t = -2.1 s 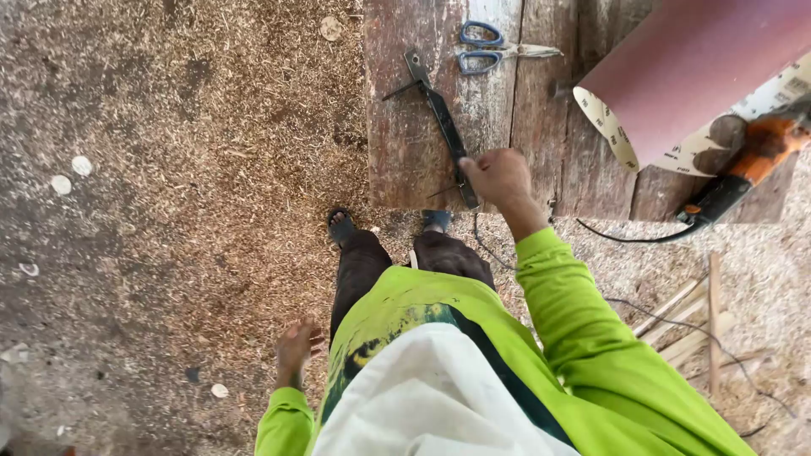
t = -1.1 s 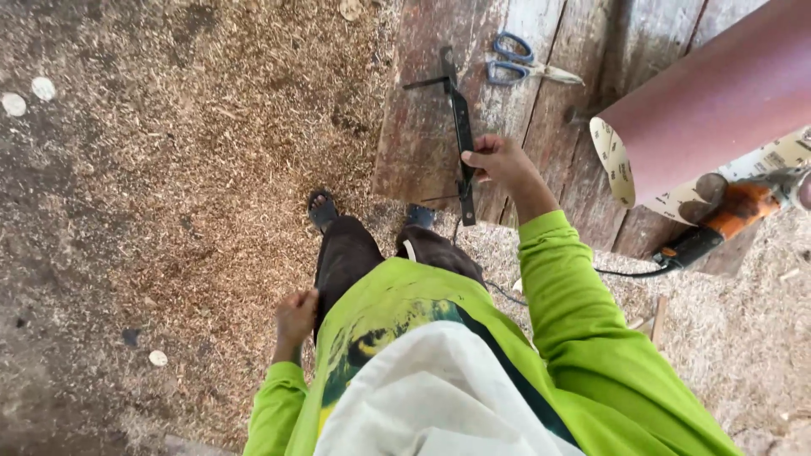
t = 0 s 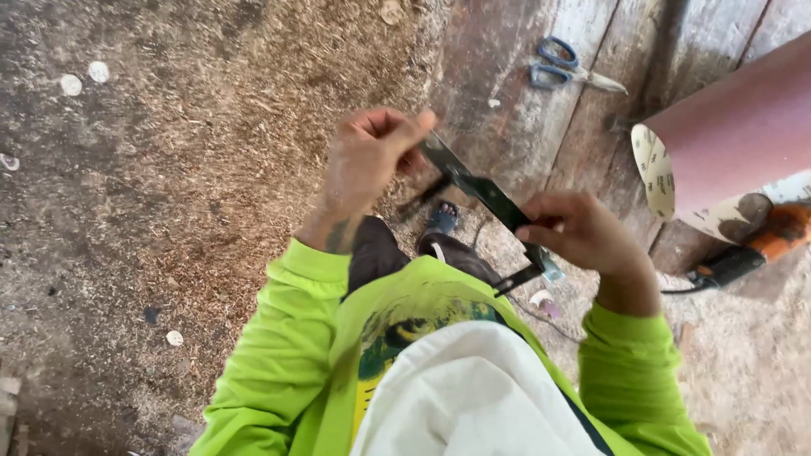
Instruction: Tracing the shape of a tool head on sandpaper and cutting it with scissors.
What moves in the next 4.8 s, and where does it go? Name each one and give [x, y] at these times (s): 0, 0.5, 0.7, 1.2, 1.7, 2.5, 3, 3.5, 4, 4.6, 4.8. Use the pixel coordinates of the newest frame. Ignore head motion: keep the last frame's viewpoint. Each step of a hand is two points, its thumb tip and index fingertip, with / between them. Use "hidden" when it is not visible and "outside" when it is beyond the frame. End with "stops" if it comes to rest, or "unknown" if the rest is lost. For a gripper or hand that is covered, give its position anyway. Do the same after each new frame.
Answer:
black metal bracket: [494, 203] [586, 149] [592, 143] [563, 134] [531, 116] [599, 229] [576, 141] [504, 124] stops
roll of maroon sandpaper: [731, 133] [731, 133] [731, 133] [731, 133] [731, 133] [731, 133] [731, 133] [731, 133] [731, 133] [734, 149] [669, 135]
left hand: [426, 123]/[424, 142] [473, 230]/[457, 208] [519, 267]/[493, 190] [443, 234]/[413, 180] [320, 290]/[315, 295] unknown
right hand: [520, 233]/[520, 227] [540, 175]/[539, 174] [548, 164]/[548, 162] [530, 166]/[530, 164] [517, 145]/[513, 144] [553, 223]/[546, 221] [521, 149]/[528, 145] [502, 339]/[505, 335] [460, 388]/[456, 387] [452, 365]/[443, 359] [456, 358]/[453, 348]

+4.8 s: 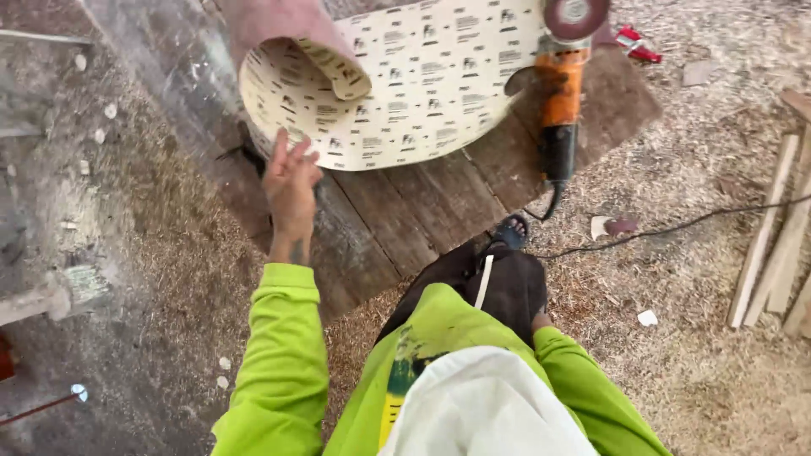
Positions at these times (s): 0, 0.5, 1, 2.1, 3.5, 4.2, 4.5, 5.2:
roll of maroon sandpaper: [348, 76] [322, 95] [299, 113] [313, 124] stops
orange angle grinder: [561, 91] [561, 91] [561, 91] [529, 155] [463, 150] [459, 140] [413, 137] [468, 157]
white pen with black ends: hidden hidden [666, 327] hidden [553, 155] [535, 96] [536, 96] [541, 92]
left hand: [309, 161]/[282, 128] [311, 188]/[292, 170] [349, 195]/[348, 183] [452, 206]/[456, 181] [513, 204]/[468, 165] [465, 211]/[435, 164] [416, 210]/[399, 152] [448, 209]/[438, 162]
right hand: [500, 318]/[498, 312] [521, 324]/[528, 303] [678, 304]/[655, 305] [589, 185]/[579, 161] [533, 145]/[537, 146] [510, 102]/[527, 99] [514, 102]/[531, 102] [521, 98]/[538, 98]

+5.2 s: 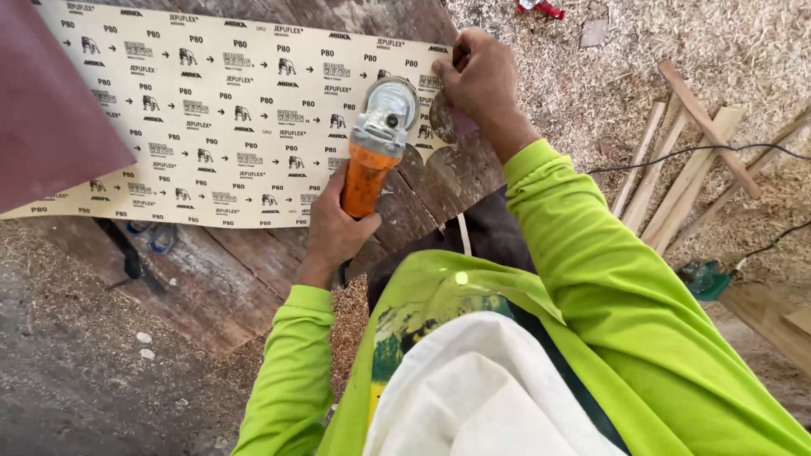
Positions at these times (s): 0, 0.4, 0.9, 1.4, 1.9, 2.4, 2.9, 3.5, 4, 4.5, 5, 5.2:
orange angle grinder: [370, 171] [371, 175] [377, 175] [375, 179] [380, 179] [379, 179] [381, 180] [380, 182] [375, 181] [382, 181] [394, 181] [394, 180]
white pen with black ends: [459, 56] [457, 54] [461, 53] [447, 56] [458, 57] [455, 58] [469, 108] [450, 136] [441, 162] [435, 80] [422, 79] [428, 76]
left hand: [374, 214]/[351, 160] [380, 216]/[358, 164] [386, 218]/[362, 164] [387, 219]/[366, 166] [390, 218]/[364, 163] [390, 219]/[366, 166] [384, 220]/[358, 170] [385, 222]/[357, 168] [380, 220]/[353, 169] [391, 222]/[354, 174] [401, 223]/[365, 174] [403, 223]/[366, 174]
right hand: [437, 66]/[456, 64] [436, 65]/[454, 63] [440, 64]/[459, 64] [431, 66]/[446, 51] [441, 68]/[456, 62] [438, 68]/[453, 64] [477, 93]/[457, 95] [436, 131]/[433, 115] [432, 160]/[428, 145] [420, 83]/[420, 85] [409, 84]/[410, 83] [410, 83]/[411, 85]

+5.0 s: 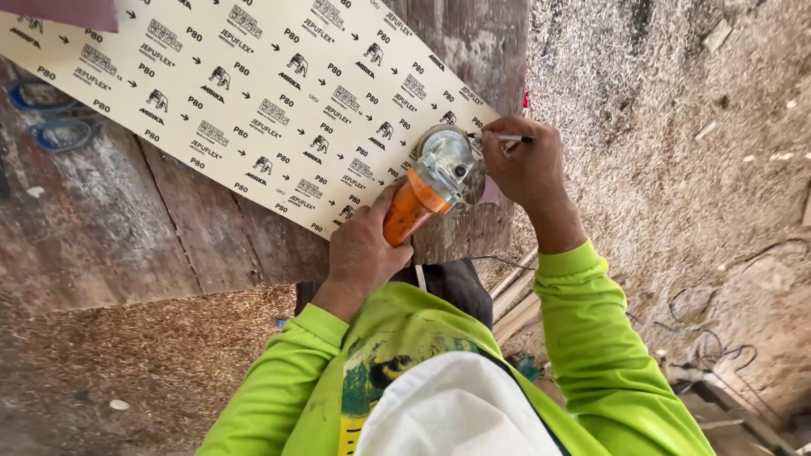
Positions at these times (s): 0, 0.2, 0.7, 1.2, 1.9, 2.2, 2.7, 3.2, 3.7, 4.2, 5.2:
orange angle grinder: [418, 203] [418, 202] [424, 204] [425, 205] [436, 209] [439, 206] [436, 206] [448, 212] [466, 198] [461, 176] [471, 168]
white pen with black ends: [499, 137] [504, 137] [492, 125] [492, 127] [481, 122] [463, 126] [484, 108] [572, 252] [520, 262] [512, 244] [495, 208]
left hand: [404, 243]/[392, 180] [405, 245]/[392, 181] [412, 251]/[394, 184] [415, 257]/[395, 186] [426, 260]/[406, 193] [432, 257]/[409, 192] [431, 255]/[406, 191] [420, 250]/[427, 188] [442, 240]/[456, 178] [438, 216]/[453, 157] [456, 192]/[475, 167]
right hand: [486, 133]/[485, 131] [486, 131]/[483, 132] [467, 127]/[463, 122] [477, 130]/[472, 120] [468, 128]/[462, 123] [449, 133]/[441, 129] [465, 113]/[455, 108] [568, 244]/[563, 227] [516, 262]/[521, 245] [507, 240]/[520, 226] [493, 198]/[511, 189]

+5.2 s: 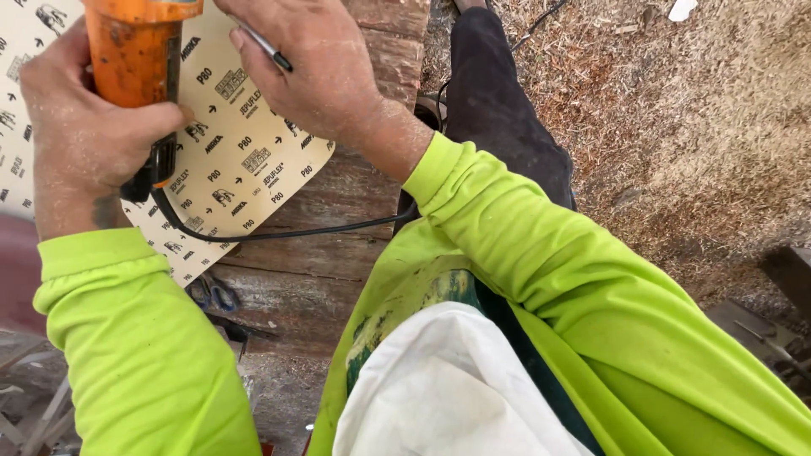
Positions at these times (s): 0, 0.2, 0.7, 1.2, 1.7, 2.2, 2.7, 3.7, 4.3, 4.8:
orange angle grinder: [137, 51] [141, 53] [143, 54] [172, 64] [182, 59] [171, 61] [175, 64] [181, 63] [193, 65] [196, 66]
white pen with black ends: [261, 43] [254, 39] outside [297, 3] [292, 37] outside outside outside [314, 19] [297, 44]
left hand: [175, 103]/[154, 35] [183, 105]/[159, 31] [169, 117]/[129, 23] [190, 136]/[146, 39] [195, 139]/[152, 34] [190, 138]/[141, 40] [191, 136]/[146, 44] [192, 139]/[152, 42] [199, 139]/[159, 44] [210, 142]/[166, 46]
right hand: [239, 34]/outside [234, 28]/outside outside outside [277, 38]/[255, 21] outside outside outside [294, 9]/outside [280, 39]/[261, 23]

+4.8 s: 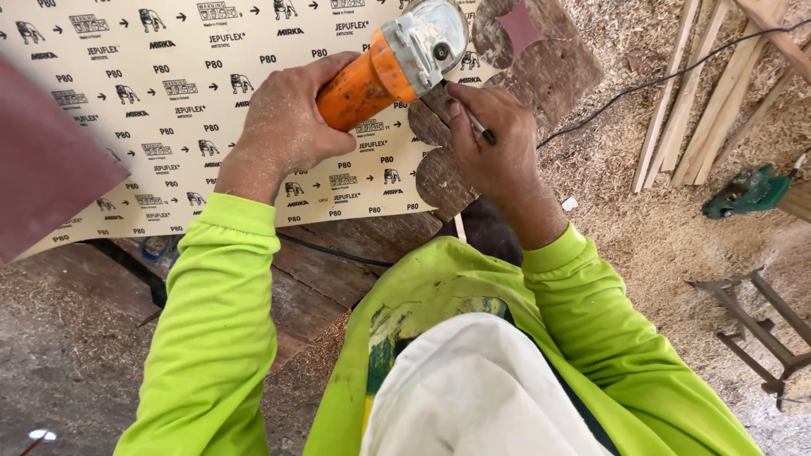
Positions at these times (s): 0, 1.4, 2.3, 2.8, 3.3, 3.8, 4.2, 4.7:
orange angle grinder: [367, 84] [363, 74] [345, 125] [227, 353] [215, 341] [211, 367] [203, 371] [203, 371]
white pen with black ends: [469, 114] [503, 31] outside [638, 139] hidden hidden hidden hidden
blue-handled scissors: [157, 247] [157, 247] [157, 247] [157, 247] [157, 247] [157, 247] [171, 217] [137, 302]
left hand: [344, 142]/[351, 57] [336, 151]/[350, 70] [344, 204]/[358, 127] [300, 344]/[265, 325] [286, 315]/[266, 301] [266, 326]/[232, 299] [194, 233]/[133, 201] [168, 331]/[140, 329]
right hand: [458, 105]/[452, 88] [485, 28]/[484, 47] outside [628, 151]/[629, 157] [582, 253]/[579, 236] [544, 240]/[545, 230] [544, 233]/[536, 227] [478, 326]/[483, 308]

